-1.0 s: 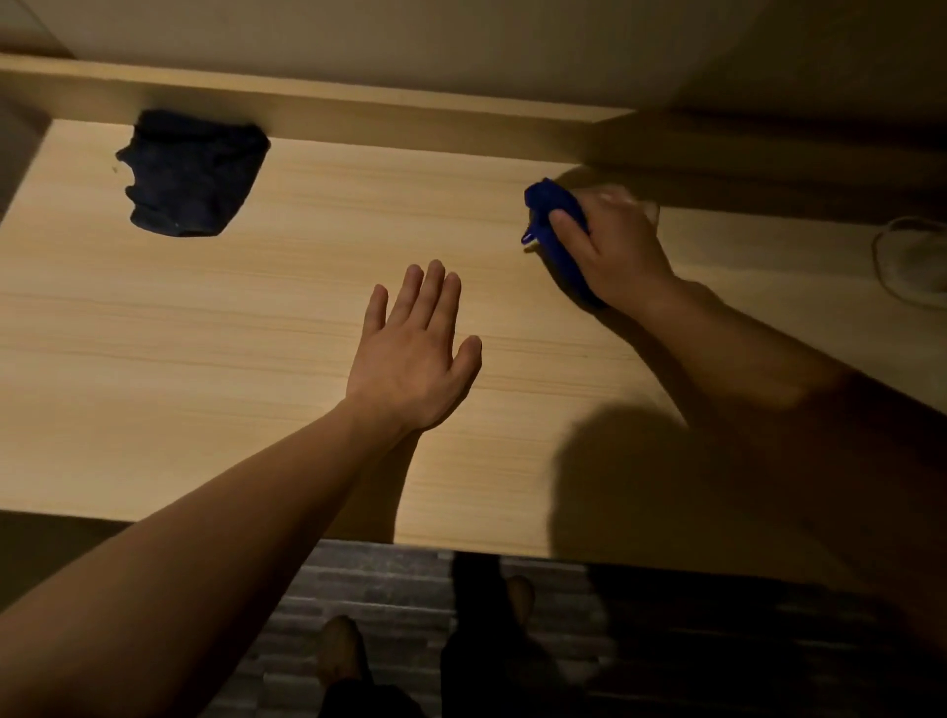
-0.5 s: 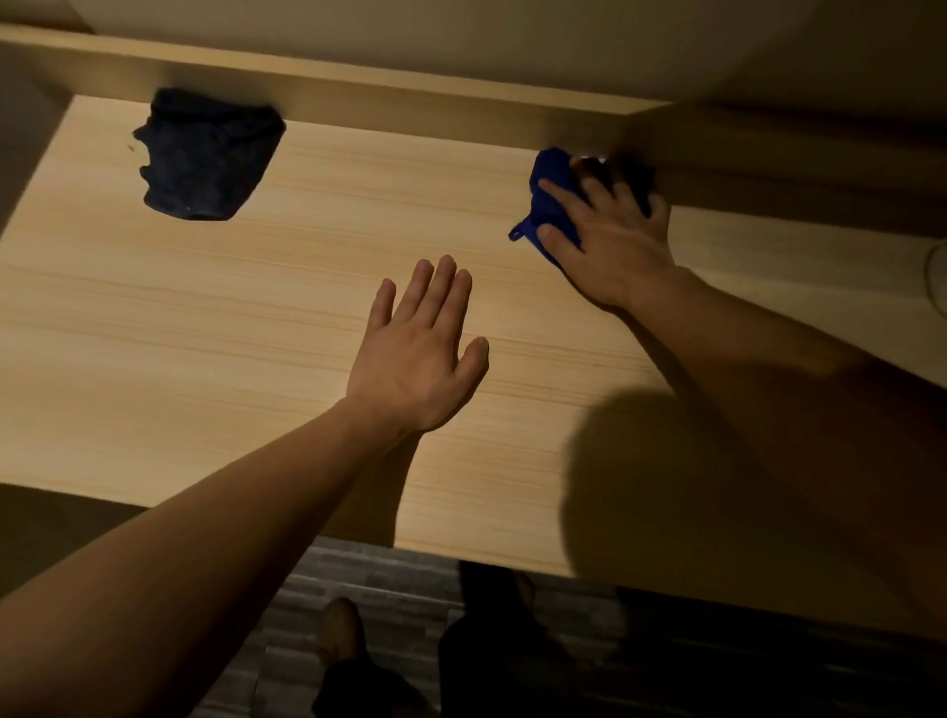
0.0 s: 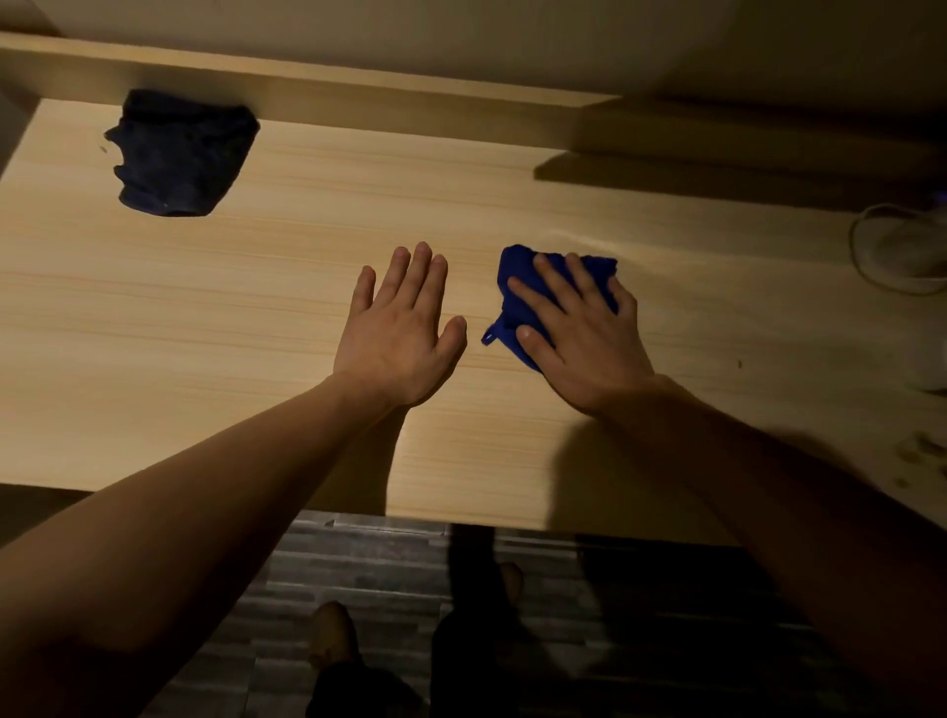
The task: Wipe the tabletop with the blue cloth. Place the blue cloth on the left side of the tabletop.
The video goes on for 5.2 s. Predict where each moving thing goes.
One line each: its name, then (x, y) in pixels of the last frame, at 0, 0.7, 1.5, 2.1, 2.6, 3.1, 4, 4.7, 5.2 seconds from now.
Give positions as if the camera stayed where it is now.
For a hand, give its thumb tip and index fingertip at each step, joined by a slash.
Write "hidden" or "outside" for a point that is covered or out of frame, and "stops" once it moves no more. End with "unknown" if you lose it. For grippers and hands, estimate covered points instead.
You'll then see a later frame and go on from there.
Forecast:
bright blue cloth: (550, 301) (546, 448) (598, 227) (600, 218) (598, 374) (598, 463) (140, 313) outside (38, 149)
left hand: (457, 310)/(434, 252) (457, 313)/(435, 254) (458, 312)/(435, 252) (457, 312)/(434, 252) (455, 311)/(433, 252) (458, 313)/(436, 253) (44, 250)/(176, 232) outside (24, 163)/(38, 123)
right hand: (524, 323)/(522, 276) (518, 483)/(519, 423) (587, 222)/(586, 193) (570, 240)/(570, 206) (573, 404)/(569, 357) (572, 502)/(573, 447) (98, 217)/(254, 184) outside (52, 175)/(76, 134)

